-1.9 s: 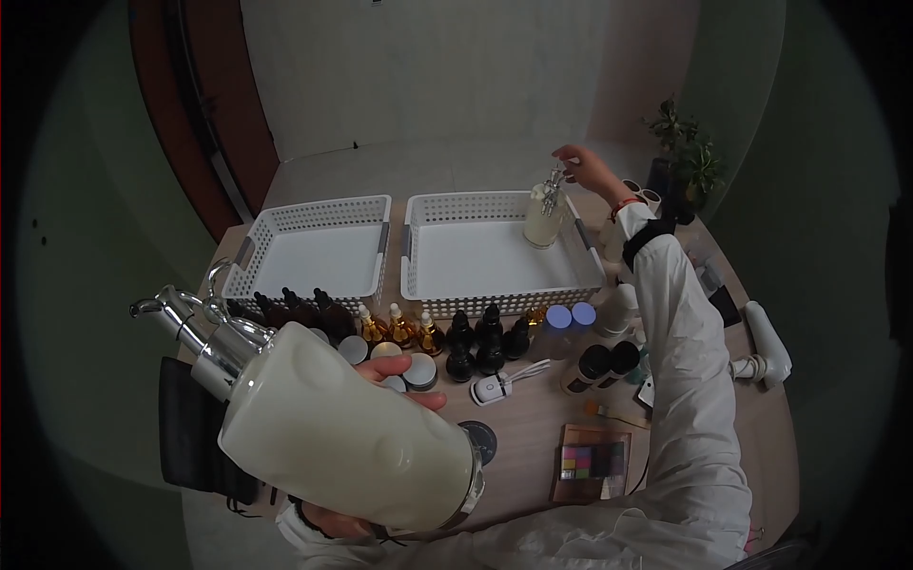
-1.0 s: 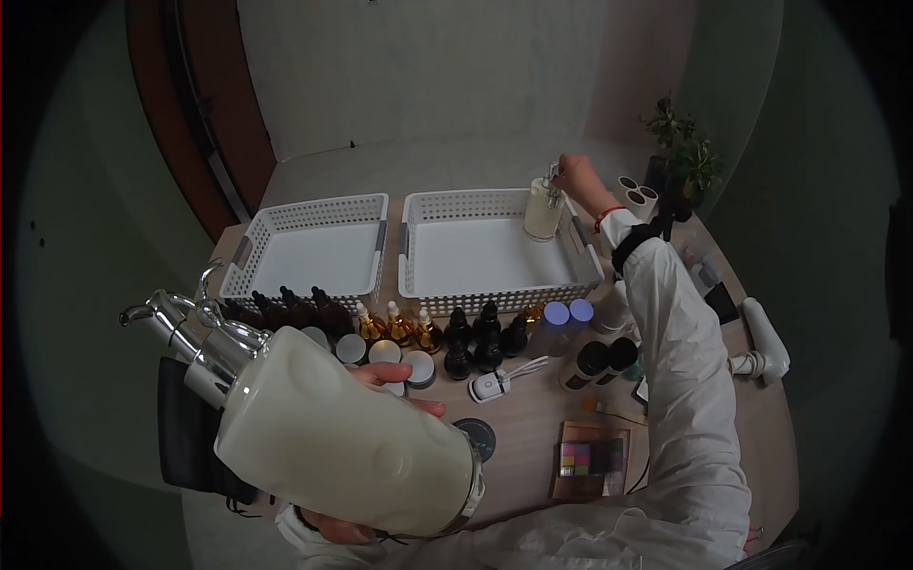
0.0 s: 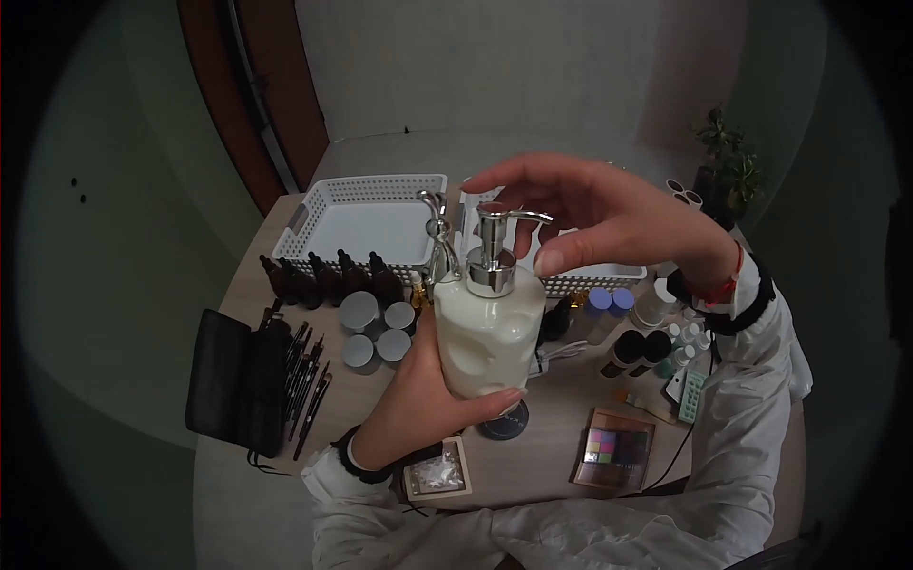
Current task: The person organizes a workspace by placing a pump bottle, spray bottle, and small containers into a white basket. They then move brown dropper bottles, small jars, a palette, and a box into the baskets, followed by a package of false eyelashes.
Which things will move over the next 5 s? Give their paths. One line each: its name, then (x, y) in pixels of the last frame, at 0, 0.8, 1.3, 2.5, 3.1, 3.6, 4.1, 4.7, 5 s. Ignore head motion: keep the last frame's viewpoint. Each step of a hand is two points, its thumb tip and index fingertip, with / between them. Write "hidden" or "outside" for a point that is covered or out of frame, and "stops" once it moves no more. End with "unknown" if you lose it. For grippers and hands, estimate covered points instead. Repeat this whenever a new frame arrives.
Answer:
cream pump bottle with silver top: (486, 331) (487, 331) (518, 197) (479, 276) (485, 333) (478, 320) (484, 319) (478, 315) (472, 313)
left hand: (520, 395)/(467, 301) (438, 348)/(459, 312) (461, 355)/(417, 267) (495, 369)/(415, 262) (500, 413)/(446, 290) (497, 373)/(425, 285) (504, 374)/(433, 285) (497, 368)/(420, 278) (493, 363)/(417, 276)
right hand: (532, 262)/(476, 185) (479, 176)/(468, 187) (532, 101)/(530, 102) (554, 195)/(551, 193) (559, 224)/(527, 209) (547, 237)/(492, 164) (548, 237)/(535, 198) (547, 237)/(532, 192) (546, 208)/(528, 174)

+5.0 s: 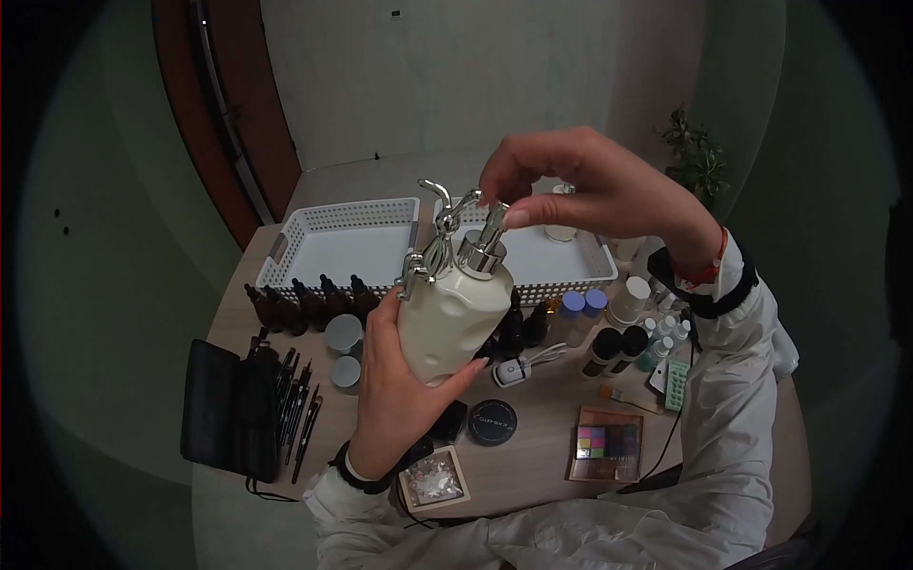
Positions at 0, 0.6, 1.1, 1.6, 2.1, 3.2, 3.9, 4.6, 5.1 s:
cream pump bottle with silver top: (451, 316) (441, 314) (440, 311) (445, 315) (443, 317) (440, 317) (458, 316) (488, 337) (515, 195)
left hand: (476, 366)/(398, 290) (470, 372)/(390, 290) (471, 364)/(394, 290) (475, 369)/(397, 295) (473, 371)/(394, 296) (469, 377)/(390, 291) (483, 369)/(408, 290) (481, 404)/(446, 299) (439, 375)/(376, 280)
right hand: (507, 215)/(490, 188) (557, 178)/(576, 176) (569, 180)/(563, 180) (572, 171)/(571, 166) (576, 183)/(571, 174) (572, 180)/(568, 170) (514, 225)/(492, 205) (492, 225)/(490, 245) (516, 138)/(522, 150)

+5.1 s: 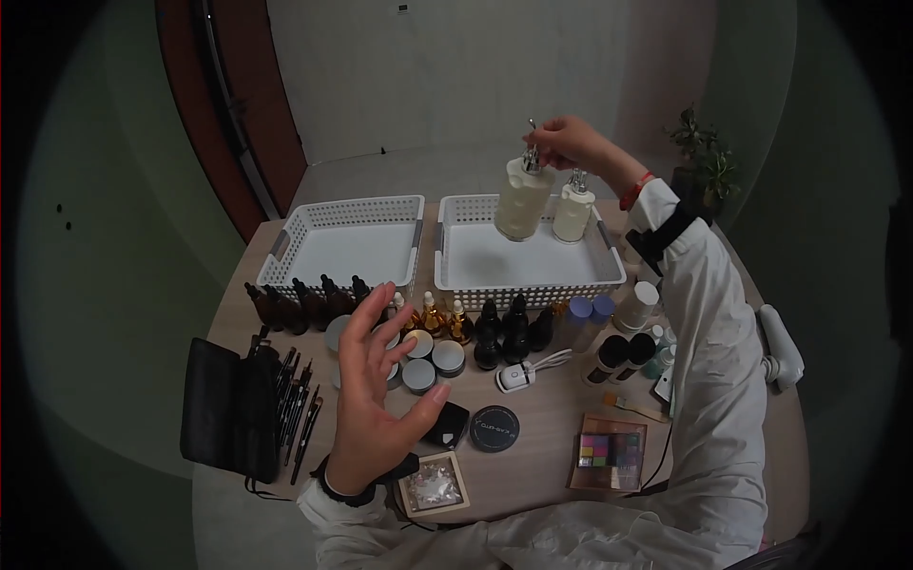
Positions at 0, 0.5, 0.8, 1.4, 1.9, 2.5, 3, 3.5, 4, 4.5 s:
silver spray bottle with black trigger: hidden hidden hidden (662, 253) (658, 256) (564, 252) (494, 283) (500, 194) (502, 203) (432, 224)
left hand: (440, 389)/(374, 289) (428, 382)/(369, 287) (433, 387)/(374, 288) (431, 395)/(368, 292) (445, 393)/(390, 294) (484, 400)/(441, 303) (488, 384)/(433, 297) (413, 377)/(341, 291) (403, 374)/(335, 287) (426, 357)/(356, 276)
right hand: (525, 136)/(530, 149) (530, 167)/(539, 179) (532, 163)/(544, 177) (662, 161)/(673, 156) (673, 220)/(676, 212) (630, 151)/(607, 123) (552, 143)/(526, 121) (496, 147)/(504, 134) (507, 165)/(498, 150) (481, 137)/(464, 117)

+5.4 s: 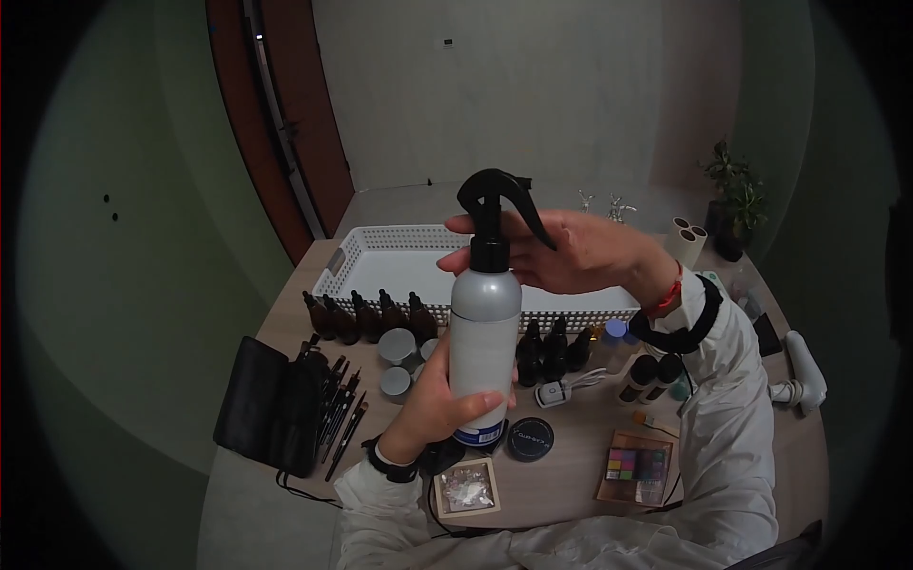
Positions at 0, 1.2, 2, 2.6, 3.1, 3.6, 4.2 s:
silver spray bottle with black trigger: (484, 339) (476, 311) (491, 312) (474, 297) (550, 213) (545, 234) (549, 233)
left hand: (501, 393)/(496, 327) (507, 351)/(448, 296) (506, 353)/(461, 295) (503, 342)/(444, 285) (479, 345)/(426, 283) (471, 342)/(419, 280) (471, 343)/(422, 280)
right hand: (559, 242)/(456, 220) (453, 247)/(457, 220) (477, 228)/(472, 233) (469, 234)/(488, 200) (545, 183)/(559, 159) (545, 209)/(556, 187) (549, 208)/(561, 183)

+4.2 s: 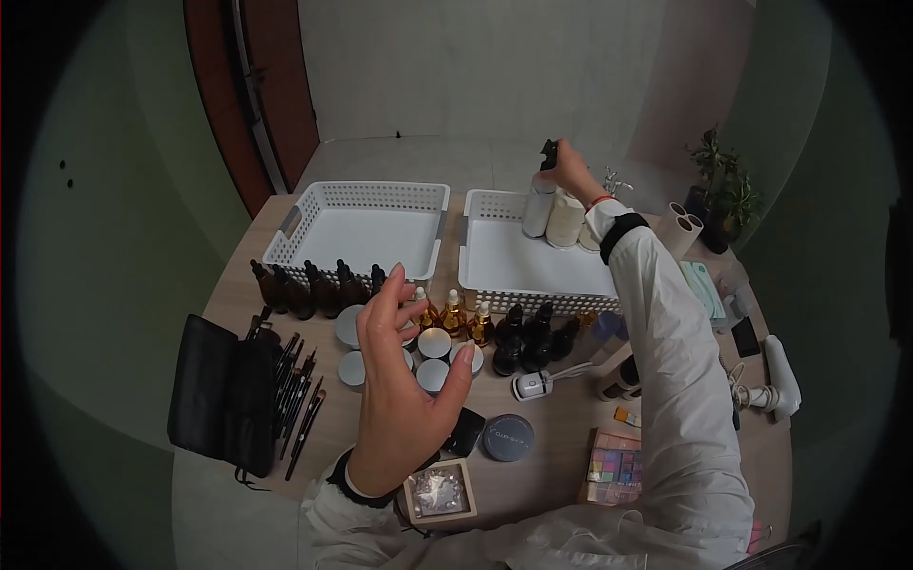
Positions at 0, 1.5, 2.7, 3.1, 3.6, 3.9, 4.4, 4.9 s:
left hand: (457, 353)/(395, 270) (489, 493)/(497, 453) (493, 475)/(498, 423) (492, 477)/(491, 432) (484, 491)/(483, 455) (482, 493)/(485, 453) (491, 495)/(489, 449) (493, 497)/(489, 446)
right hand: (538, 175)/(554, 149) (734, 438)/(743, 423) (752, 409)/(761, 399) (844, 411)/(837, 391) (841, 405)/(837, 389) (807, 347)/(817, 332) stops

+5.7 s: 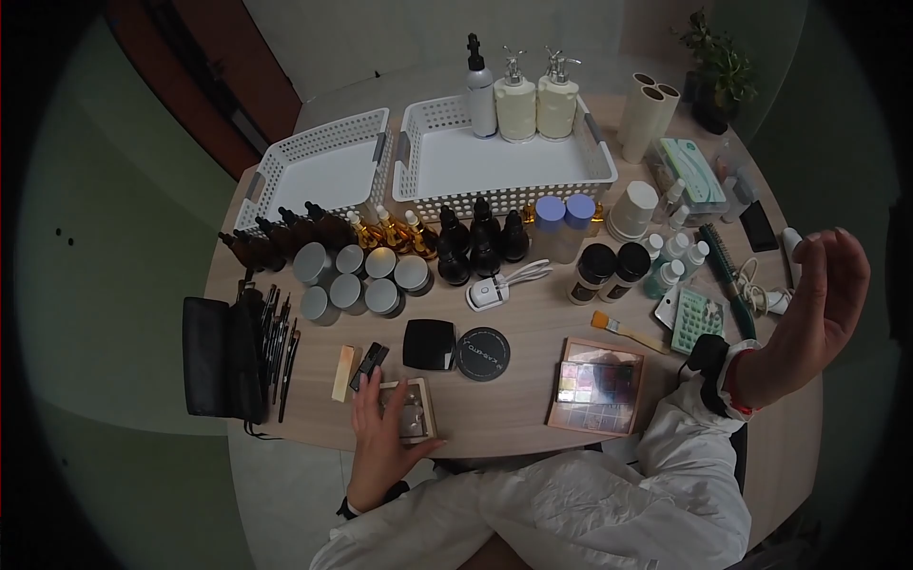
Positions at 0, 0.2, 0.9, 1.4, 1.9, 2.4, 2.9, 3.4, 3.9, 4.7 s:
small square wooden box with clear lid: (405, 412) (402, 412) (435, 405) (450, 404) stops
left hand: (443, 441)/(407, 383) (445, 446)/(408, 394) (465, 438)/(440, 389) (472, 441)/(452, 390) stops

